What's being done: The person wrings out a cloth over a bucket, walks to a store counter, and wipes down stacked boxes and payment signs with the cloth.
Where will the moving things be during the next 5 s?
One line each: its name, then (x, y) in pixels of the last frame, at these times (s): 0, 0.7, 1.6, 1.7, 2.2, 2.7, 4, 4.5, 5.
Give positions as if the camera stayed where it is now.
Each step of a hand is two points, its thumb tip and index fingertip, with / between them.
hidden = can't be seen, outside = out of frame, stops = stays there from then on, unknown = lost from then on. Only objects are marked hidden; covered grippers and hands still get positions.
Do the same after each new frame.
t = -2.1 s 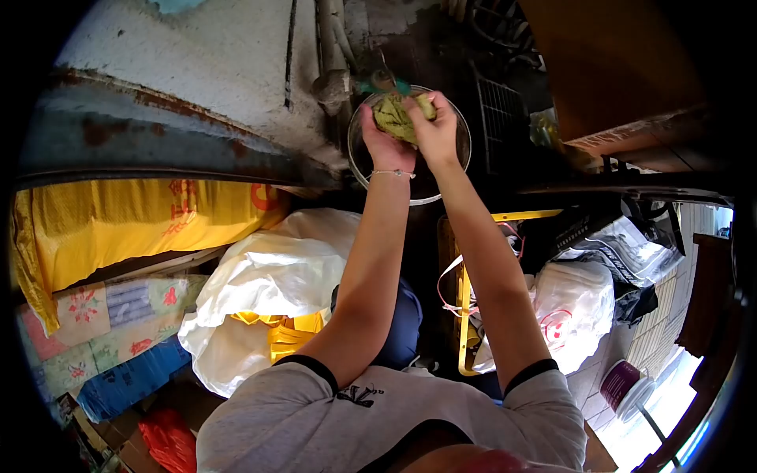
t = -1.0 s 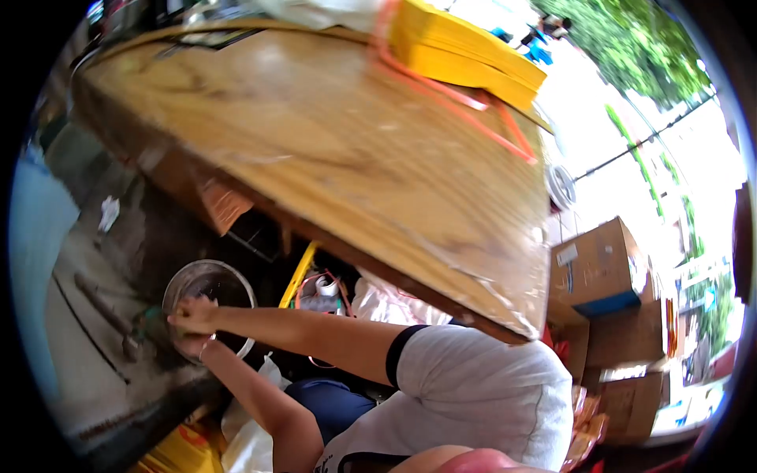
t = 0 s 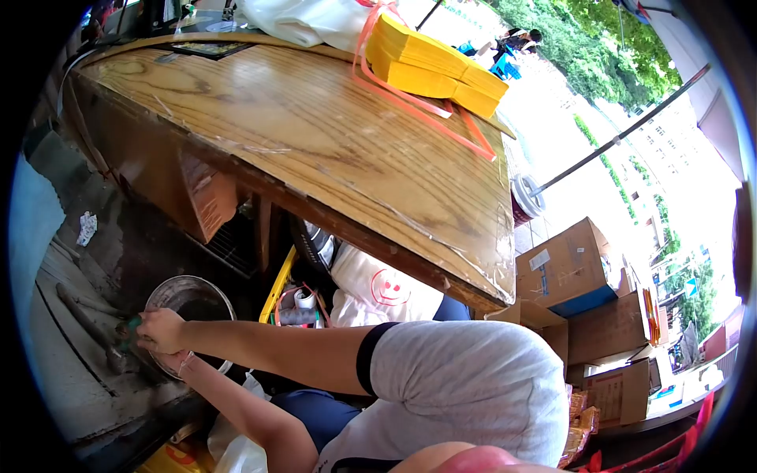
yellow-green cloth: (160, 344) (169, 354) (173, 360) (174, 351) (176, 342) (173, 333) (177, 352) (166, 343) (175, 346)
right hand: (143, 346)/(146, 335) (165, 318)/(168, 324) (156, 374)/(156, 363) (154, 369)/(159, 359) (161, 316)/(157, 320) (153, 321)/(148, 329) (166, 335)/(161, 336) (155, 361)/(157, 351) (156, 334)/(163, 340)

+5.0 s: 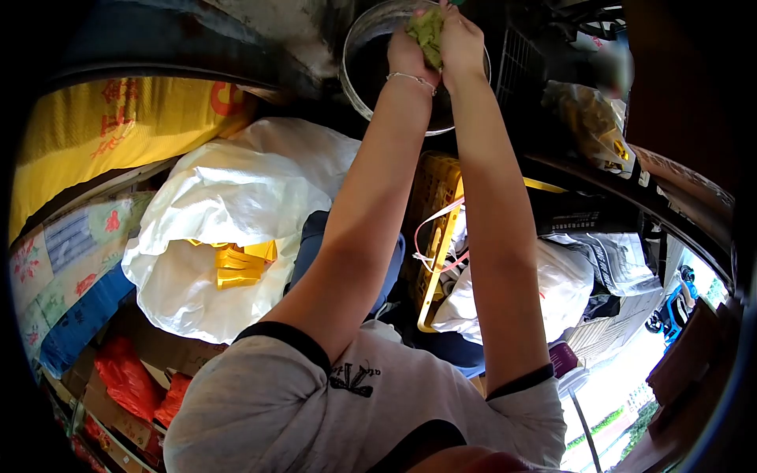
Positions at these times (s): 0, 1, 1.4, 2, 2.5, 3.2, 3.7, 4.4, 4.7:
yellow-green cloth: (427, 35) (440, 40) (433, 23) (429, 26) (422, 33) (431, 41) (463, 40) (446, 42) (444, 44)
left hand: (409, 22)/(427, 17) (417, 20)/(433, 15) (414, 6)/(411, 4) (412, 2)/outside (416, 3)/outside (405, 8)/(405, 10) (440, 13)/(455, 23) (425, 14)/(436, 14) (421, 15)/(431, 14)
right hand: (444, 9)/(431, 19) (461, 9)/(438, 12) (450, 28)/(442, 22) (478, 16)/(455, 6) (454, 14)/(448, 16) (483, 15)/(460, 10) (490, 7)/outside outside outside

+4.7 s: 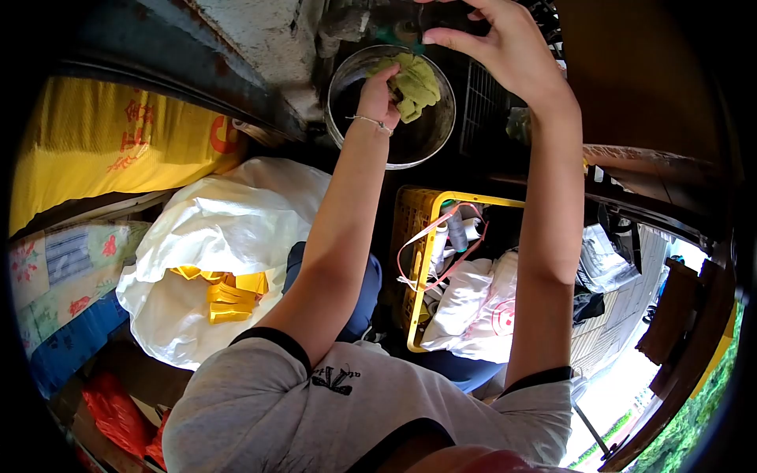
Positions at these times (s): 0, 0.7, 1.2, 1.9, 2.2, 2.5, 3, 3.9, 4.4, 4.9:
yellow-green cloth: (414, 85) (412, 84) (421, 80) (424, 77) (421, 78) (449, 74) (437, 74) (406, 128) (419, 127) (425, 112)
left hand: (394, 61)/(403, 59) (376, 53)/(402, 52) (409, 52)/(425, 50) (393, 42)/(419, 38) (385, 42)/(415, 40) (416, 70)/(382, 54) (433, 105)/(425, 75) (424, 110)/(431, 109) (441, 123)/(401, 70) (430, 90)/(423, 47)
right hand: (431, 32)/outside (434, 29)/(449, 3) (418, 99)/(438, 65) (414, 98)/(421, 68) (421, 81)/(419, 66) (456, 62)/(466, 49) (462, 56)/(464, 32) (419, 115)/(390, 93) (423, 100)/(413, 87) (436, 97)/(440, 75)

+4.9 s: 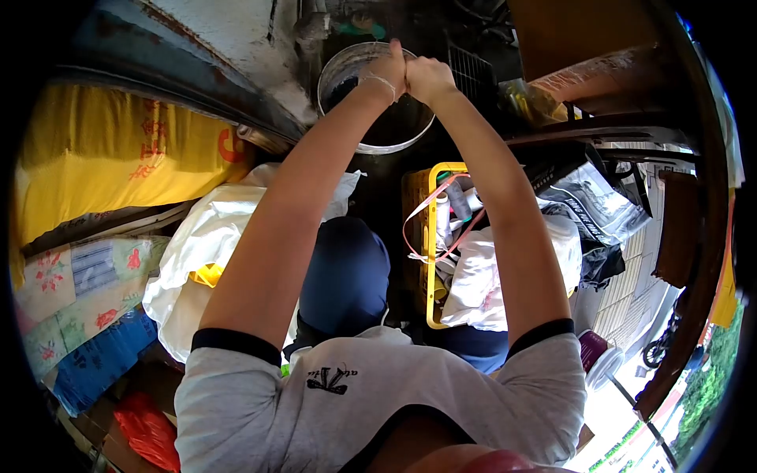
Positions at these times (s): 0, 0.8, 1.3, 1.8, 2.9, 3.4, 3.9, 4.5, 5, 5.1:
yellow-green cloth: (401, 96) (405, 72) (399, 109) hidden hidden hidden (453, 40) (420, 107) hidden hidden
left hand: (404, 78)/(389, 42) (391, 72)/(390, 54) (436, 104)/(425, 107) (453, 76)/(441, 63) (441, 40)/(435, 37) (443, 52)/(435, 43) (432, 41)/(423, 24) (463, 118)/(433, 108) (446, 60)/(425, 55) (443, 57)/(429, 46)
right hand: (409, 82)/(409, 62) (402, 91)/(417, 61) (429, 92)/(406, 80) (444, 46)/(443, 35) (426, 50)/(436, 43) (412, 61)/(411, 63) (434, 65)/(449, 44) (439, 84)/(426, 66) (438, 38)/(444, 23) (451, 40)/(446, 27)

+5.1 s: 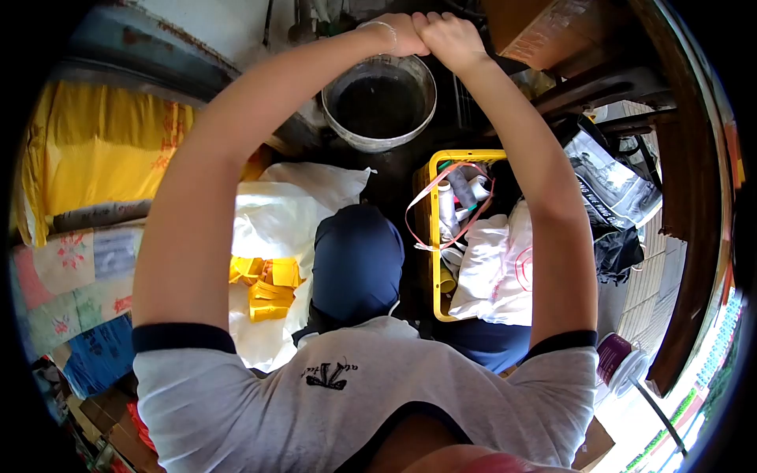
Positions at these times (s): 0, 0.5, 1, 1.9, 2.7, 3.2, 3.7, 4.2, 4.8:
yellow-green cloth: hidden hidden hidden (436, 37) (361, 129) (494, 460) hidden hidden hidden
left hand: (427, 46)/(416, 38) (422, 60)/(416, 51) (426, 47)/(422, 47) (424, 31)/(420, 24) (401, 172)/(381, 147) outside/(473, 434) unknown
right hand: (431, 29)/(424, 18) (434, 62)/(432, 51) (409, 61)/(416, 58) (411, 35)/(411, 33) (427, 112)/(401, 96) (535, 433)/(513, 419) unknown

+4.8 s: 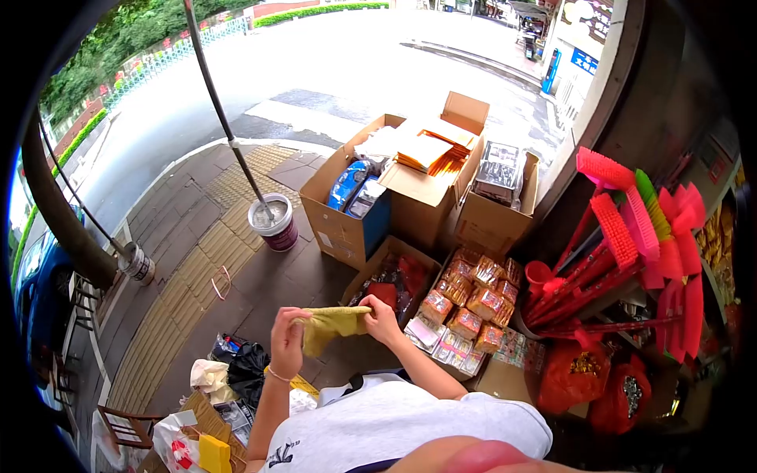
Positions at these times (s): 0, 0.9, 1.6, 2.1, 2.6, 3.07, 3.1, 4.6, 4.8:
yellow-green cloth: (332, 325) (334, 340) (315, 368) (303, 372) (310, 391) (316, 383) (316, 383) outside outside
left hand: (299, 318)/(307, 312) (296, 359)/(298, 359) (260, 369)/(269, 358) (260, 399)/(256, 390) (269, 411)/(258, 399) (283, 415)/(269, 404) (284, 415)/(269, 403) outside outside
right hand: (364, 309)/(362, 303) (341, 311)/(340, 308) (351, 322)/(330, 340) (339, 334)/(330, 326) (338, 345)/(326, 334) (355, 352)/(339, 342) (355, 351)/(339, 341) outside/(280, 470) outside

